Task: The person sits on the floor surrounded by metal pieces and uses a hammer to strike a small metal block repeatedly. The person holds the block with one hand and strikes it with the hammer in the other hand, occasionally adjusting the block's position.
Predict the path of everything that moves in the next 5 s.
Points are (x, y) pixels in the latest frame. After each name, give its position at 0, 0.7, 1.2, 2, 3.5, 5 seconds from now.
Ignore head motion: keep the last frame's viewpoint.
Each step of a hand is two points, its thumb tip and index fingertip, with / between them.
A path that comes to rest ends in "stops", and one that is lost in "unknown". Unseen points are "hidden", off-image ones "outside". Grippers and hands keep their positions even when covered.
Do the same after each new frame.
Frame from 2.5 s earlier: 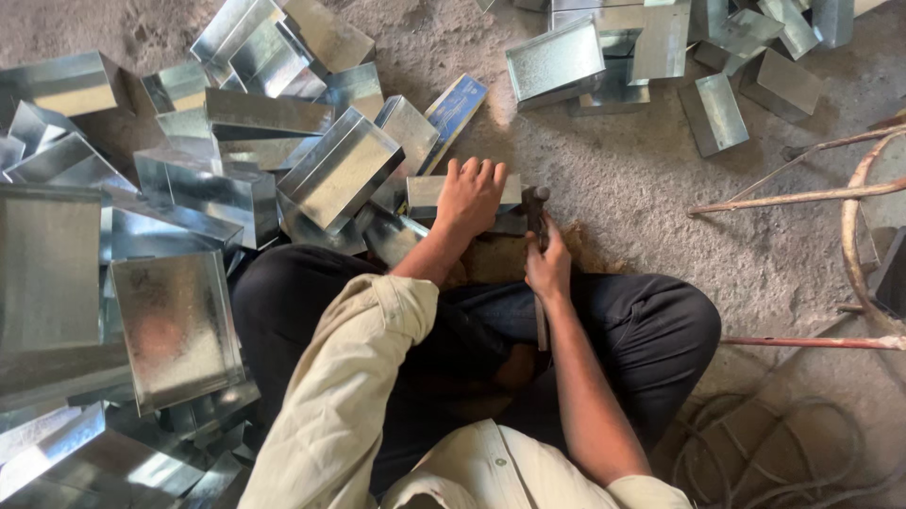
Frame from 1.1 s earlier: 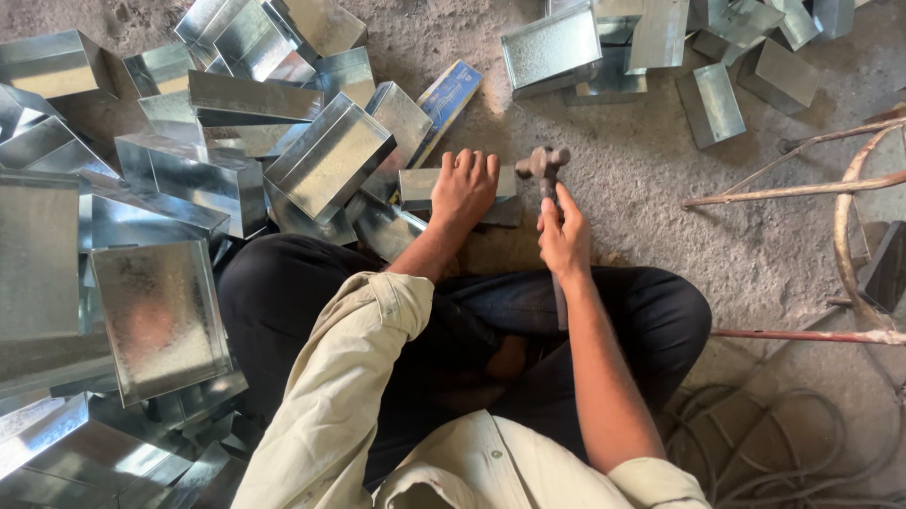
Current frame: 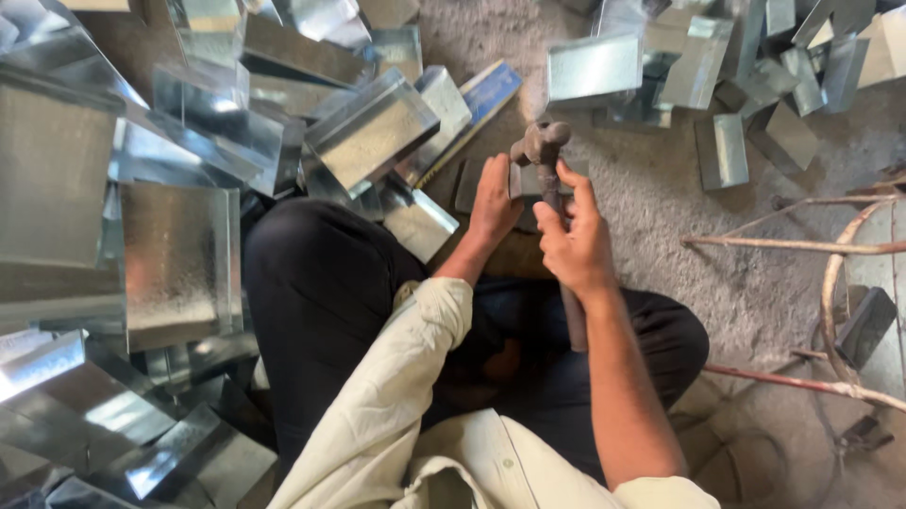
ball-peen hammer: (553, 202) (640, 209) (568, 239) (572, 235) (558, 230) (568, 265)
small folded sheet-metal box: (535, 181) (490, 179) (497, 165) (491, 158) (520, 173) (471, 163)
left hand: (515, 190)/(514, 166) (515, 168)/(519, 162) (517, 166)/(513, 146) (506, 191)/(502, 184) (487, 158)/(486, 183) (501, 178)/(509, 152)
right hand: (539, 209)/(557, 164) (637, 211)/(666, 183) (563, 233)/(581, 216) (570, 230)/(581, 210) (553, 245)/(564, 212) (566, 261)/(582, 240)

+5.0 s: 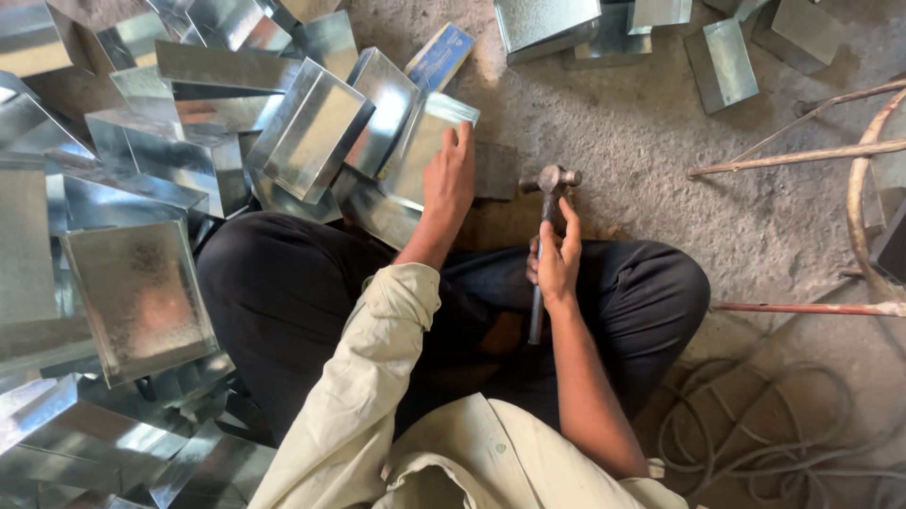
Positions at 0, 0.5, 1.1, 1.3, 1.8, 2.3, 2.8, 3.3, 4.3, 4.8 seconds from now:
ball-peen hammer: (548, 229) (539, 224) (514, 196) (525, 220) (532, 181) (565, 155) (488, 182) (481, 181) (530, 205) (547, 209)
small folded sheet-metal box: (429, 148) (425, 188) (436, 198) (437, 164) (430, 164) (491, 148) (491, 154) (485, 151) (434, 174) (444, 135)
left hand: (463, 155)/(465, 127) (448, 155)/(466, 135) (450, 172)/(461, 148) (470, 154)/(479, 127) (465, 151)/(461, 146) (468, 164)/(460, 133) (468, 168)/(460, 138) (468, 168)/(459, 140) (470, 158)/(468, 154) (484, 182)/(470, 158)
right hand: (544, 225)/(559, 200) (530, 226)/(546, 194) (508, 199)/(518, 170) (519, 213)/(529, 186) (525, 181)/(535, 143) (554, 191)/(583, 149) (479, 190)/(478, 143) (473, 183)/(473, 143) (523, 208)/(536, 175) (540, 215)/(557, 183)

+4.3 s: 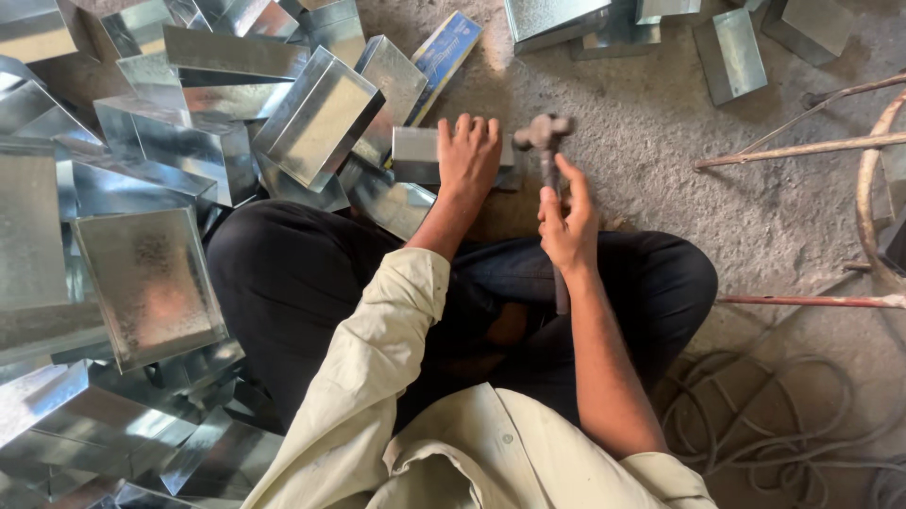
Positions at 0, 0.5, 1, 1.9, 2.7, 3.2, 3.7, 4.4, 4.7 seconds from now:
ball-peen hammer: (551, 187) (568, 191) (551, 200) (606, 178) (574, 226) (533, 199) (525, 192) (526, 223) (516, 225)
small folded sheet-metal box: (452, 153) (463, 112) (466, 120) (456, 144) (470, 143) (492, 118) (496, 122) (427, 122) (465, 146)
left hand: (489, 137)/(487, 132) (502, 162)/(489, 136) (497, 167)/(484, 153) (498, 107)/(485, 131) (521, 100)/(495, 132) (449, 109)/(467, 142) (454, 105)/(469, 138) (465, 141)/(450, 140) (440, 119)/(428, 90)
right hand: (543, 190)/(558, 157) (561, 198)/(579, 165) (543, 203)/(564, 173) (594, 199)/(620, 166) (559, 234)/(582, 197) (516, 224)/(537, 176) (515, 208)/(530, 159) (518, 218)/(534, 188) (502, 221)/(518, 193)

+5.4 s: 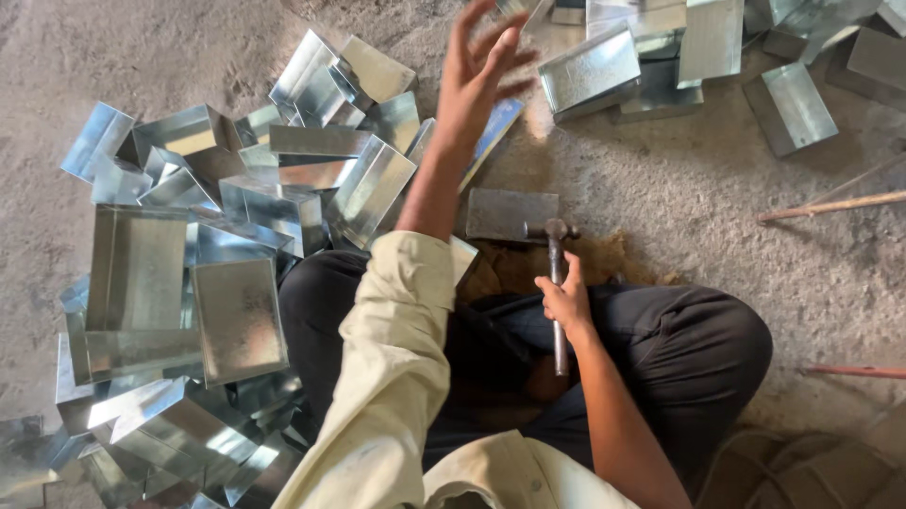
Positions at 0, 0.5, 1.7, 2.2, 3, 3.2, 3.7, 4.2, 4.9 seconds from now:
ball-peen hammer: (556, 274) (560, 272) (579, 253) (571, 235) (573, 216) (582, 214) (583, 222) (600, 223) (539, 203)
small folded sheet-metal box: (371, 191) (400, 170) (501, 229) (504, 228) (485, 188) (494, 191) (493, 185) (490, 192) (527, 184)
left hand: (509, 50)/(489, 11) (419, 187)/(417, 175) (509, 206)/(538, 185) (511, 203)/(536, 180) (532, 191)/(529, 181) (536, 191)/(532, 185) (528, 185)/(524, 177) (528, 180)/(528, 172) (537, 193)/(523, 161)
right hand: (538, 279)/(558, 252) (547, 270)/(567, 251) (570, 259)/(589, 232) (564, 235)/(575, 209) (568, 225)/(575, 194) (579, 232)/(590, 200) (577, 232)/(590, 203) (595, 225)/(604, 199) (537, 223)/(545, 187)

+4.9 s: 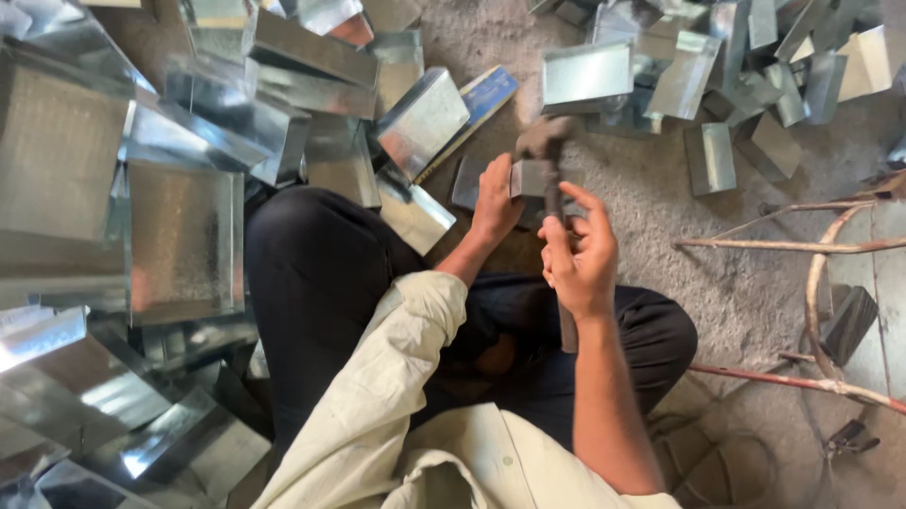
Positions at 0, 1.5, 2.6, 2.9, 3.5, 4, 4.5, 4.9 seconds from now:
ball-peen hammer: (555, 205) (595, 224) (582, 226) (553, 252) (560, 238) (712, 280) (606, 242) (584, 268)
small folded sheet-metal box: (535, 181) (484, 190) (482, 186) (491, 158) (485, 158) (480, 190) (475, 191) (540, 164)
left hand: (515, 187)/(513, 152) (514, 178)/(514, 175) (511, 179)/(512, 175) (515, 191)/(513, 171) (498, 207)/(502, 191) (526, 166)/(506, 179) (522, 172)/(504, 185) (512, 159)/(510, 169)
right hand: (550, 225)/(563, 191) (589, 238)/(606, 214) (577, 236)/(592, 209) (551, 252)/(568, 229) (554, 242)/(568, 218) (670, 297)/(705, 293) (590, 260)/(612, 245) (577, 298)/(602, 268)

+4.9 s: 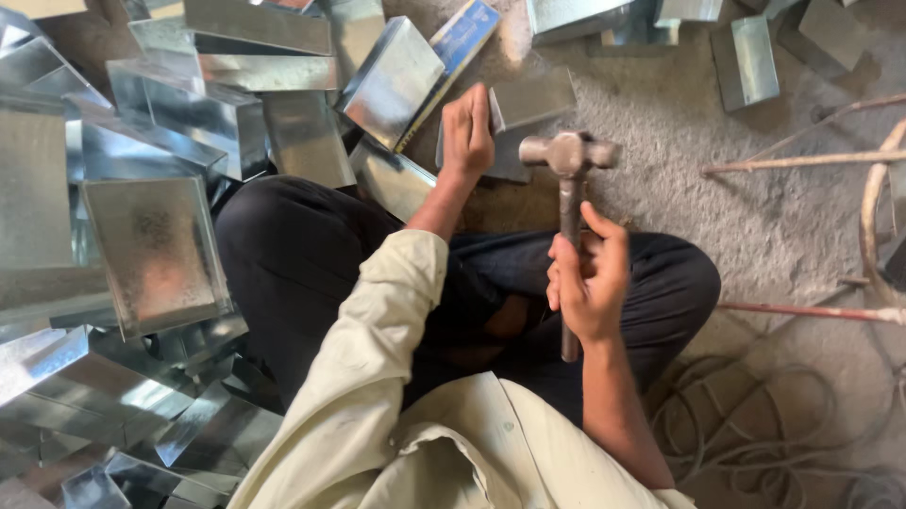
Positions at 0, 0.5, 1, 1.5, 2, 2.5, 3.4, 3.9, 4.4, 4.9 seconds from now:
ball-peen hammer: (569, 216) (556, 197) (590, 209) (567, 181) (596, 163) (575, 186) (543, 200) (544, 178) (683, 165) (609, 161)
small folded sheet-metal box: (521, 103) (517, 122) (500, 121) (458, 141) (459, 139) (460, 141) (453, 158) (462, 163) (480, 134) (477, 133)
left hand: (488, 103)/(490, 114) (474, 115)/(477, 112) (515, 102)/(504, 120) (508, 102)/(490, 126) (507, 106)/(488, 129) (507, 111)/(488, 132) (474, 127)/(480, 119) (470, 137)/(500, 121) (505, 126)/(512, 100) (504, 123)/(507, 109)
right hand: (564, 249)/(589, 214) (548, 221)/(566, 185) (578, 226)/(597, 194) (560, 188)/(575, 166) (583, 191)/(608, 158) (565, 201)/(582, 175) (537, 211)/(555, 183) (542, 186)/(559, 158) (643, 198)/(684, 174) (592, 175)/(618, 149)

